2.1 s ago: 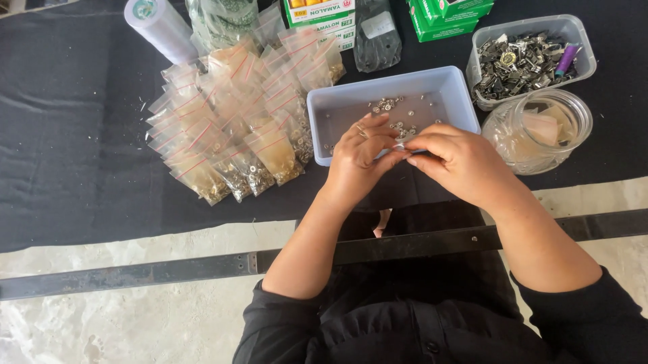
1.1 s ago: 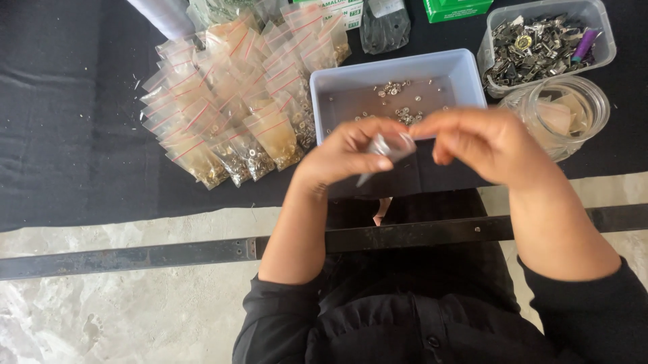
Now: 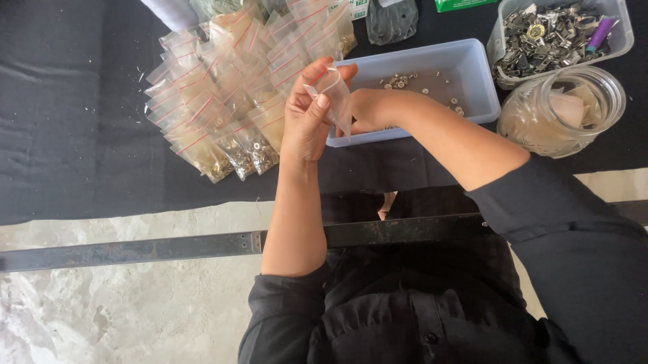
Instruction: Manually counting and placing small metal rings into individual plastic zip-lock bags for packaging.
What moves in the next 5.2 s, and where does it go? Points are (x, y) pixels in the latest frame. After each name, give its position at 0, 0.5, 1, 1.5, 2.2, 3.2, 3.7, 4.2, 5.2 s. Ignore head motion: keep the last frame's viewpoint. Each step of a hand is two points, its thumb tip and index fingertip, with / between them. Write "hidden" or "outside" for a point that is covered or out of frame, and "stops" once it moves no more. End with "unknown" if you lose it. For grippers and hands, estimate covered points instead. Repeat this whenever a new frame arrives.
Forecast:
small clear zip-lock bag: (335, 99) (346, 97) (364, 96) (368, 94) (378, 100) stops
handful of small metal rings: hidden hidden hidden hidden (417, 90) (409, 73) (401, 67) (402, 68) (396, 74)
left hand: (324, 98)/(328, 62) (345, 100)/(343, 64) (374, 106)/(367, 70) (383, 106)/(371, 70) (388, 112)/(380, 80) stops
right hand: (344, 133)/(335, 141) (408, 91)/(398, 92) (400, 121)/(418, 103) (411, 121)/(405, 118) (423, 85)/(411, 74) (405, 71)/(398, 70) (392, 75)/(389, 68) (392, 80)/(386, 75) (398, 79)/(387, 73)

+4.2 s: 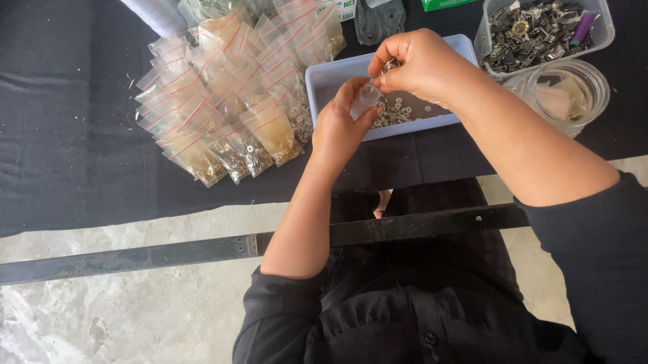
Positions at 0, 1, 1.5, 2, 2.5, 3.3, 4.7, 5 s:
right hand: (378, 81)/(372, 77) (384, 79)/(373, 74) (380, 86)/(374, 83) (380, 79)/(369, 84) (381, 82)/(365, 89) (359, 98)/(318, 80) (394, 131)/(394, 121) (406, 121)/(396, 116)

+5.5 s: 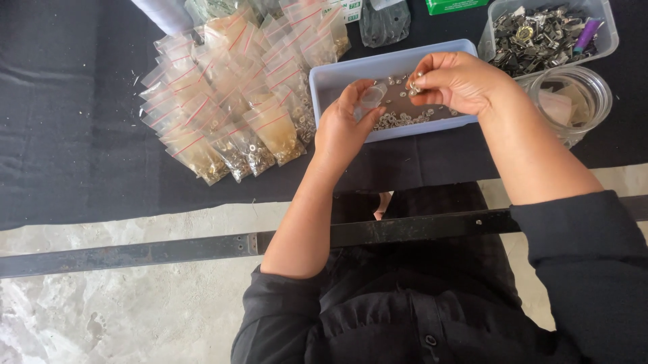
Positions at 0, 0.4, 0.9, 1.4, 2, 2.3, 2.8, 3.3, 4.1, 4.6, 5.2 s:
small clear zip-lock bag: (370, 100) (368, 99) (370, 99) (370, 98) (368, 99) (369, 99) (368, 101) (367, 99) (386, 113) (425, 105) (411, 119)
handful of small metal rings: (415, 86) (415, 89) (394, 71) (396, 66) (382, 79) hidden hidden hidden hidden hidden hidden
left hand: (381, 110)/(370, 85) (381, 108)/(370, 84) (384, 109)/(371, 82) (383, 107)/(369, 81) (382, 106)/(367, 82) (382, 107)/(369, 83) (385, 106)/(368, 80) (384, 104)/(366, 80) (383, 113)/(380, 54) (425, 136)/(433, 121) (409, 112)/(405, 119)
right hand: (415, 82)/(418, 77) (409, 73)/(408, 74) (393, 74)/(386, 71) (402, 78)/(380, 69) (380, 76)/(374, 74) (383, 81)/(370, 90) (363, 75)/(352, 73) (388, 60)/(341, 45) (394, 92)/(378, 73) (435, 85)/(445, 78) (443, 143)/(452, 120)

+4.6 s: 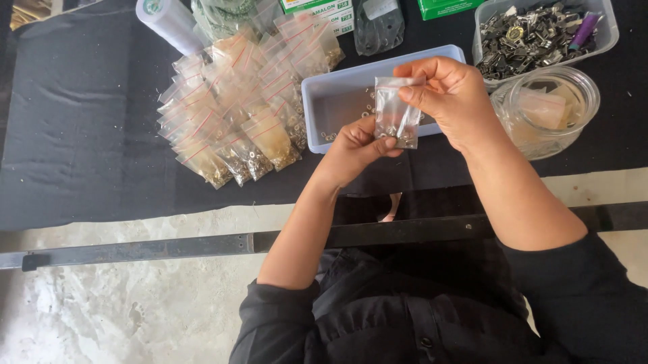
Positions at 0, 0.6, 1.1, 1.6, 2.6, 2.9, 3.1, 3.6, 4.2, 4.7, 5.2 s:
small clear zip-lock bag: (397, 112) (384, 126) (271, 47) (277, 67) (280, 77) stops
small clear zip-lock bag: hidden hidden hidden hidden hidden hidden hidden hidden hidden (493, 90) (376, 117)
left hand: (396, 141)/(406, 127) (379, 119)/(377, 126) (263, 45)/(271, 36) (274, 86)/(277, 61) (344, 98)/(330, 71) (345, 99)/(329, 72) (346, 100)/(331, 72) (353, 103)/(343, 75) (358, 103)/(348, 75) (372, 123)/(362, 78) (385, 114)/(384, 108)
right hand: (401, 93)/(411, 86) (418, 148)/(425, 125) (428, 166)/(424, 153) (430, 164)/(423, 154) (548, 106)/(551, 118) (549, 104)/(543, 96) (559, 87)/(559, 90) (576, 88)/(550, 81) unknown

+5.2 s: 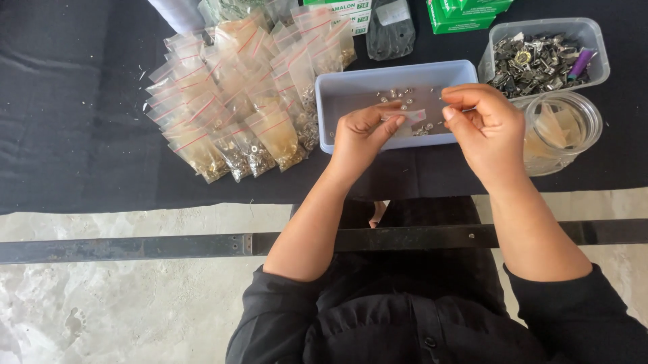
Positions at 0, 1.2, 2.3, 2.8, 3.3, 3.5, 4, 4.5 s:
small clear zip-lock bag: (403, 123) (393, 145) (351, 93) stops
left hand: (413, 121)/(412, 115) (404, 165)/(418, 141) (358, 96)/(353, 69) stops
right hand: (446, 107)/(445, 99) (425, 152)/(405, 144) (393, 99)/(381, 109) (395, 90)/(380, 100) (439, 91)/(416, 100) (445, 110)/(433, 115) (403, 95)/(396, 84) (380, 134)/(382, 143)

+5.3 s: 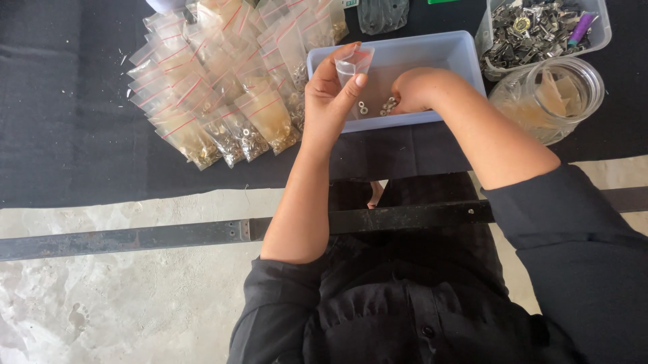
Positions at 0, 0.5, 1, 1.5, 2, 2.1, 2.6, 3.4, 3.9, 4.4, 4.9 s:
small clear zip-lock bag: (353, 71) (367, 74) (373, 78) stops
handful of small metal rings: hidden hidden (414, 73) (415, 74) (418, 62) (418, 54) (393, 51) (396, 58) (394, 54) (383, 64) hidden
left hand: (362, 76)/(356, 49) (381, 86)/(368, 53) (385, 93)/(373, 58) (384, 96)/(370, 56) (382, 92)/(373, 65) (383, 92)/(372, 64) (387, 91)/(370, 66) stops
right hand: (390, 116)/(406, 111) (405, 108)/(399, 109) (413, 66)/(416, 60) (409, 62)/(406, 57) (413, 62)/(407, 54) (413, 58)/(407, 51) (389, 61)/(381, 59) (390, 70)/(382, 66) (384, 71)/(377, 64) (386, 70)/(373, 66) (378, 54)/(362, 54)

